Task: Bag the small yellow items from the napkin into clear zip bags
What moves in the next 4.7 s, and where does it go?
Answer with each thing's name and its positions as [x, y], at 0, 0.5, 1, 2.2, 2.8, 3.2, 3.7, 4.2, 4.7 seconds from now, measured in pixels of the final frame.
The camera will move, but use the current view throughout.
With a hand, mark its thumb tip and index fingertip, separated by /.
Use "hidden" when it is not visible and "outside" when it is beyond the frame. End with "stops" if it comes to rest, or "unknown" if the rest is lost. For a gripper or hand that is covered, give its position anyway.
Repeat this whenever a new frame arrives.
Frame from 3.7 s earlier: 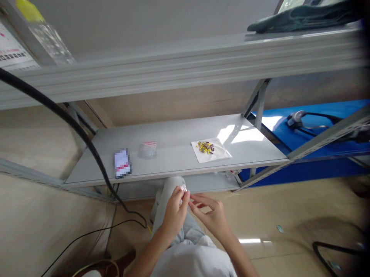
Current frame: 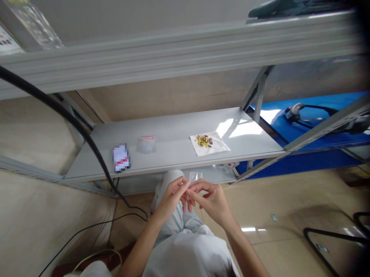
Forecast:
clear zip bag with red strip: [194, 179] [192, 182] [188, 184] [187, 178] [189, 182] [186, 182] [189, 182] [188, 187] [188, 187]
left hand: [190, 182]/[189, 192] [191, 183]/[188, 193] [189, 183]/[190, 196] [191, 184]/[187, 193] [185, 184]/[185, 196] [188, 185]/[191, 191] [191, 183]/[188, 194] [186, 188]/[185, 199] [182, 191]/[181, 199]
right hand: [188, 191]/[188, 197] [187, 193]/[185, 193] [189, 188]/[187, 184] [187, 190]/[185, 192] [185, 193]/[184, 198] [189, 189]/[187, 184] [190, 185]/[186, 185] [195, 186]/[194, 185] [189, 192]/[183, 180]

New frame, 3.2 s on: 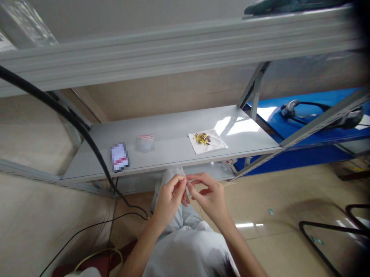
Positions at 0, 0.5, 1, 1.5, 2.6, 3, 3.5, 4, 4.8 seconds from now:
clear zip bag with red strip: [185, 178] [188, 179] [187, 184] [187, 184] [187, 184] [174, 188] [165, 200] [165, 205] [160, 192]
smartphone with lit screen: [120, 156] [120, 156] [120, 156] [120, 156] [111, 152] stops
left hand: [187, 182]/[189, 187] [190, 180]/[187, 191] [185, 185]/[184, 196] [182, 188]/[180, 195] [117, 161]/[101, 158] [169, 205]/[158, 172] [169, 206]/[171, 188] [169, 205]/[172, 194] [171, 202]/[162, 182]
right hand: [188, 186]/[186, 181] [189, 182]/[185, 182] [194, 182]/[193, 181] [188, 189]/[181, 177] [188, 190]/[185, 184] [174, 193]/[171, 184] [162, 201]/[160, 204] [167, 205]/[162, 208] [206, 146]/[205, 145]

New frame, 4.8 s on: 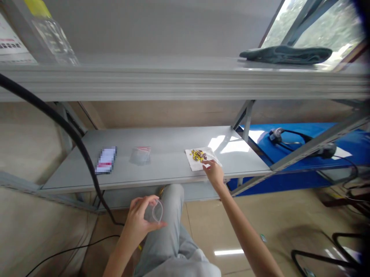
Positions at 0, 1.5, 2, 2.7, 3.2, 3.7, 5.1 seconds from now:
clear zip bag with red strip: [155, 212] [170, 185] [180, 181] [178, 180] [177, 185] [175, 185] [177, 187]
left hand: [165, 224]/[157, 200] [179, 191]/[171, 177] [188, 186]/[182, 173] [183, 179]/[180, 173] [182, 181]/[182, 176] [182, 181]/[179, 175] [179, 184]/[181, 178]
right hand: [203, 164]/[203, 163] [197, 167]/[198, 167] [189, 169]/[190, 170] [195, 165]/[194, 165] [195, 170]/[196, 166] [200, 163]/[200, 163] [181, 181]/[181, 179]

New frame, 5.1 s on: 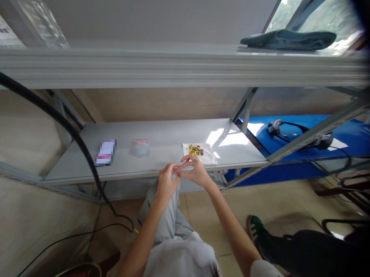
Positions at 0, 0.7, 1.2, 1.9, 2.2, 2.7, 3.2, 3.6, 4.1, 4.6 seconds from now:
clear zip bag with red strip: [175, 177] [172, 184] [174, 180] [174, 176] [175, 176] [173, 176] [171, 176] [172, 177] [174, 177] [171, 181]
left hand: [177, 174]/[179, 168] [174, 165]/[174, 160] [179, 168]/[177, 164] [181, 173]/[181, 166] [180, 174]/[182, 169] [179, 172]/[179, 168] [177, 172]/[178, 169] [178, 173]/[179, 169] [178, 174]/[181, 169] [171, 164]/[171, 161]
right hand: [179, 171]/[179, 169] [200, 156]/[198, 154] [205, 158]/[207, 155] [199, 154]/[199, 154] [178, 173]/[178, 173] [199, 156]/[198, 155] [193, 154]/[193, 155] [193, 154]/[195, 154] [176, 176]/[176, 173] [198, 154]/[198, 153]

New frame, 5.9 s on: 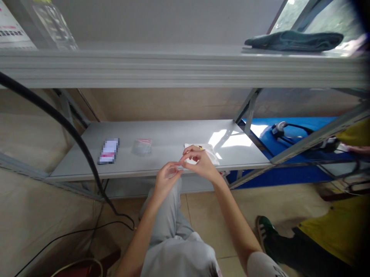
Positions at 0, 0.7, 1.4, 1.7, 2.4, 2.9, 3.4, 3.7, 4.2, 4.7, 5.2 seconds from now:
clear zip bag with red strip: [173, 174] [171, 183] [175, 176] [175, 178] [167, 176] [166, 174] [167, 175] [166, 175] [166, 176] [168, 174] [171, 175]
left hand: [182, 171]/[180, 166] [172, 164]/[171, 161] [182, 176]/[182, 171] [182, 177]/[182, 175] [164, 163]/[166, 165] [161, 166]/[165, 173] [165, 166]/[169, 171] [168, 168]/[169, 170] [163, 167]/[168, 172] [164, 167]/[167, 168] [168, 168]/[168, 169]
right hand: [181, 162]/[180, 162] [199, 159]/[201, 158] [184, 171]/[183, 169] [179, 177]/[178, 175] [172, 164]/[170, 162] [174, 165]/[172, 165] [173, 166]/[171, 169] [172, 167]/[171, 169] [176, 166]/[172, 171] [179, 166]/[172, 171] [174, 169]/[173, 171]

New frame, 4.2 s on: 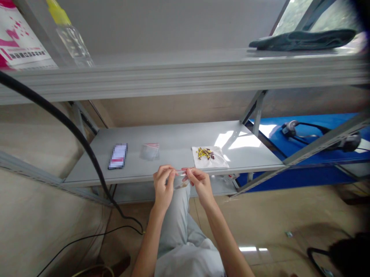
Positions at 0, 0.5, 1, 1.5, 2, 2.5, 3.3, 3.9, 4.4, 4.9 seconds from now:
clear zip bag with red strip: [180, 180] [181, 178] [184, 179] [190, 171] [186, 153] stops
clear zip bag with red strip: hidden hidden hidden hidden hidden [150, 149] [163, 151] [181, 186] [181, 180] [182, 180]
left hand: [173, 171]/[178, 176] [175, 171]/[177, 171] [178, 171]/[178, 173] [181, 163]/[182, 165] [180, 146]/[180, 147] [155, 151]/[149, 147] [157, 153]/[160, 153] [176, 184]/[174, 190] [174, 179]/[162, 170] [188, 180]/[185, 193]
right hand: [187, 169]/[182, 175] [190, 170]/[182, 174] [185, 172]/[183, 175] [193, 168]/[191, 165] [217, 167]/[215, 163] [211, 168]/[209, 165] [202, 170]/[199, 168] [189, 181]/[184, 187] [187, 184]/[183, 178] [186, 186]/[183, 185]

